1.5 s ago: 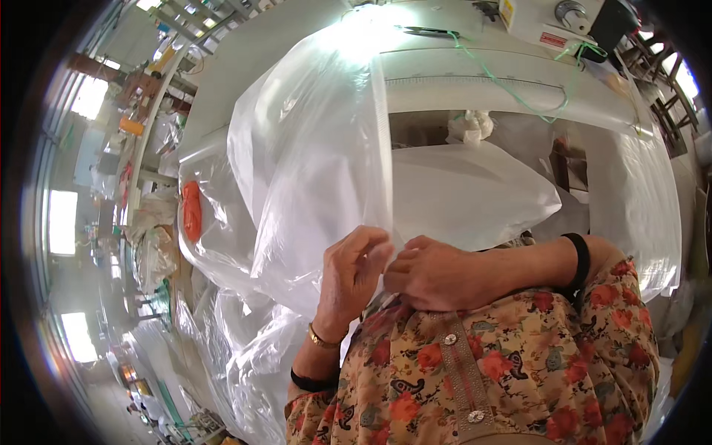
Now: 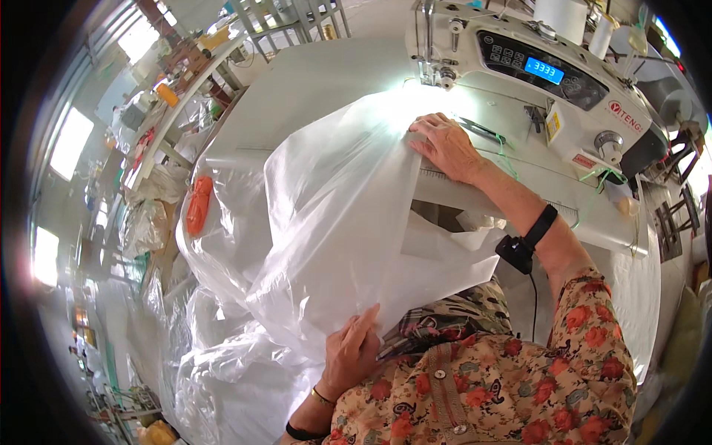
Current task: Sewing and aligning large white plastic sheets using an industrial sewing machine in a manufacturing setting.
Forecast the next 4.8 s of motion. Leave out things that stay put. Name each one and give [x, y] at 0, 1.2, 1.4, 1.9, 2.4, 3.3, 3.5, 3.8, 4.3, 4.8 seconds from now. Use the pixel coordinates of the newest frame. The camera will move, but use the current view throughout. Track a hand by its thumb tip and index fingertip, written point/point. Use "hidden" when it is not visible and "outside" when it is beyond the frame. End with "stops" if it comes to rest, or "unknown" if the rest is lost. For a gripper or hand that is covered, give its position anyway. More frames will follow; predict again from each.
large white translucent plastic sheet: [339, 217] [373, 164] [374, 149] [352, 148] [351, 182] [279, 169] [298, 175] [320, 177] [315, 178] [319, 183]
left hand: [368, 326]/[377, 309] [393, 204]/[402, 204] [404, 170]/[406, 173] [416, 144]/[422, 127] [350, 286]/[350, 280] [277, 249]/[279, 246] [271, 254]/[272, 252] [304, 291]/[300, 290] [307, 231]/[300, 228] [259, 225]/[261, 240]
right hand: [412, 146]/[414, 130] [402, 159]/[411, 124] [408, 152]/[411, 123] [427, 137]/[422, 108] [441, 170]/[440, 138] [373, 273]/[359, 269] [376, 286]/[376, 288] [405, 290]/[414, 294] [379, 258]/[381, 237] [372, 167]/[357, 165]

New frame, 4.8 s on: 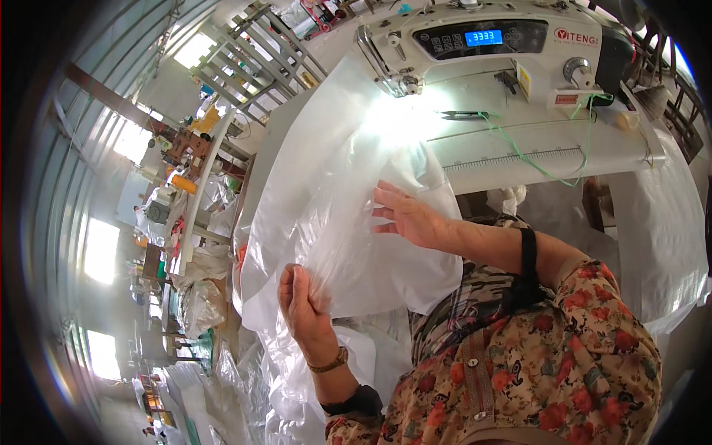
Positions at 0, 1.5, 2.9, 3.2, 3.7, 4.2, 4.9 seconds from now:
large white translucent plastic sheet: [339, 217] [348, 238] [353, 221] [348, 214] [350, 224] [353, 237] [349, 252]
left hand: [299, 267]/[305, 279] [279, 273]/[278, 285] [265, 208]/[254, 208] [383, 272]/[372, 276] [368, 278]/[365, 275] [412, 301]/[407, 287] [407, 303]/[409, 300]
right hand: [379, 188]/[369, 191] [420, 309]/[417, 316] [410, 300]/[403, 298] [402, 311]/[410, 311] [419, 367]/[427, 360] [423, 369]/[424, 360] [438, 296]/[441, 297]

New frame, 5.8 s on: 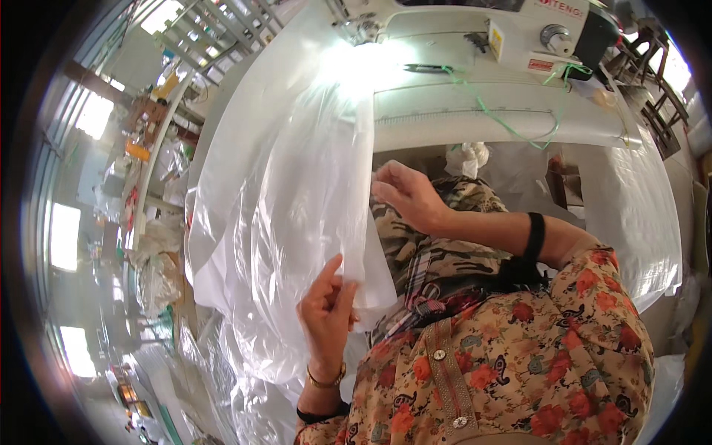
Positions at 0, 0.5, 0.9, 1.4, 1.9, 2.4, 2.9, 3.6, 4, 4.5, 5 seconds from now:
large white translucent plastic sheet: [289, 195] [297, 178] [298, 167] [282, 146] [274, 139] [285, 149] [289, 177] [268, 165] [290, 164] [283, 156] [270, 170]
left hand: [352, 284]/[346, 262] [381, 281]/[386, 263] [410, 267]/[407, 266] [371, 200]/[372, 200] [364, 118]/[361, 124] [368, 167]/[370, 147] [351, 273]/[350, 262] [179, 254]/[180, 244] [298, 256]/[299, 257] [294, 203]/[290, 203] [301, 207]/[300, 214]
right hand: [371, 204]/[368, 196] [390, 220]/[382, 213] [381, 119]/[383, 105] [372, 130]/[366, 100] [377, 123]/[370, 100] [390, 104]/[379, 76] [400, 186]/[399, 165] [370, 282]/[357, 285] [406, 249]/[398, 247] [452, 237]/[456, 230] [360, 133]/[346, 145]

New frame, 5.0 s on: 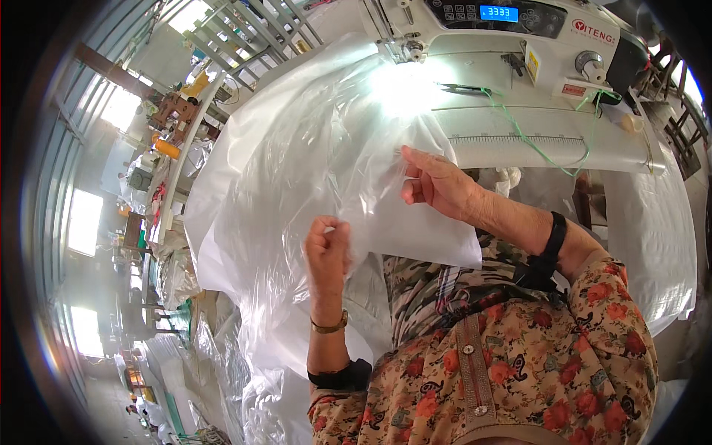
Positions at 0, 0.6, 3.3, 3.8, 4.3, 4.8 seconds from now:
large white translucent plastic sheet: [311, 184] [330, 197] [333, 216] [331, 208] [325, 210] [322, 207]
left hand: [341, 222]/[340, 229] [360, 240]/[356, 243] [434, 253]/[431, 230] [444, 240]/[435, 249] [435, 241]/[434, 239] [431, 241]/[427, 238]
right hand: [404, 154]/[388, 163] [418, 313]/[416, 317] [452, 257]/[447, 254] [447, 278]/[444, 267] [448, 266]/[448, 260] [435, 296]/[440, 289]

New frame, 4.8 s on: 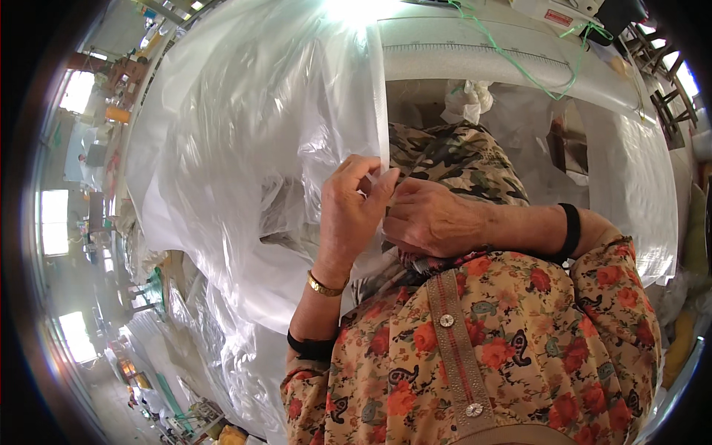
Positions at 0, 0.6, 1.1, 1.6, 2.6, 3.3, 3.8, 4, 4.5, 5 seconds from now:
large white translucent plastic sheet: [250, 139] [239, 144] [251, 106] [230, 71] [229, 106] [219, 70] [206, 82] [204, 85] [219, 83] [204, 106]
left hand: [387, 172]/[383, 169] [355, 186]/[358, 152] [363, 165]/[374, 156] [334, 67]/[344, 72] [320, 189]/[317, 178] [345, 186]/[345, 186] [316, 45]/[319, 37] [319, 48]/[319, 39] [319, 52]/[316, 43] [312, 54]/[310, 45]
right hand: [395, 240]/[401, 232] [377, 43]/[380, 34] [371, 49]/[376, 30] [363, 48]/[368, 26] [374, 46]/[362, 29] [392, 62]/[391, 52] [396, 57]/[397, 49] [389, 47]/[394, 41] [533, 156]/[534, 132] [502, 83]/[488, 65]

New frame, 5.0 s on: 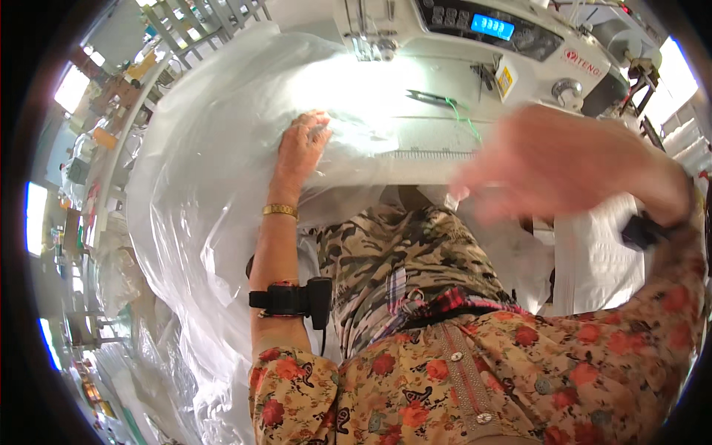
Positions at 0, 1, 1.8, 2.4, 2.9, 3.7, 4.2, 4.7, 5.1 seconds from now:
large white translucent plastic sheet: [222, 161] [226, 137] [232, 131] [227, 139] [229, 142] [231, 145] [235, 150] [237, 146] [245, 135]
left hand: [327, 132]/[325, 122] [336, 132]/[337, 114] [355, 110]/[335, 114] [353, 104]/[331, 114] [357, 113]/[353, 110] [350, 103]/[342, 108] [363, 122]/[361, 119] [364, 128]/[367, 116] [363, 130]/[370, 120]
right hand: [491, 215]/[482, 195] [384, 131]/[374, 123] [378, 104]/[379, 99] [372, 127]/[365, 122] [380, 122]/[375, 118] [368, 119]/[377, 113] [379, 112]/[380, 107] [381, 114]/[380, 101] [381, 146]/[398, 109]

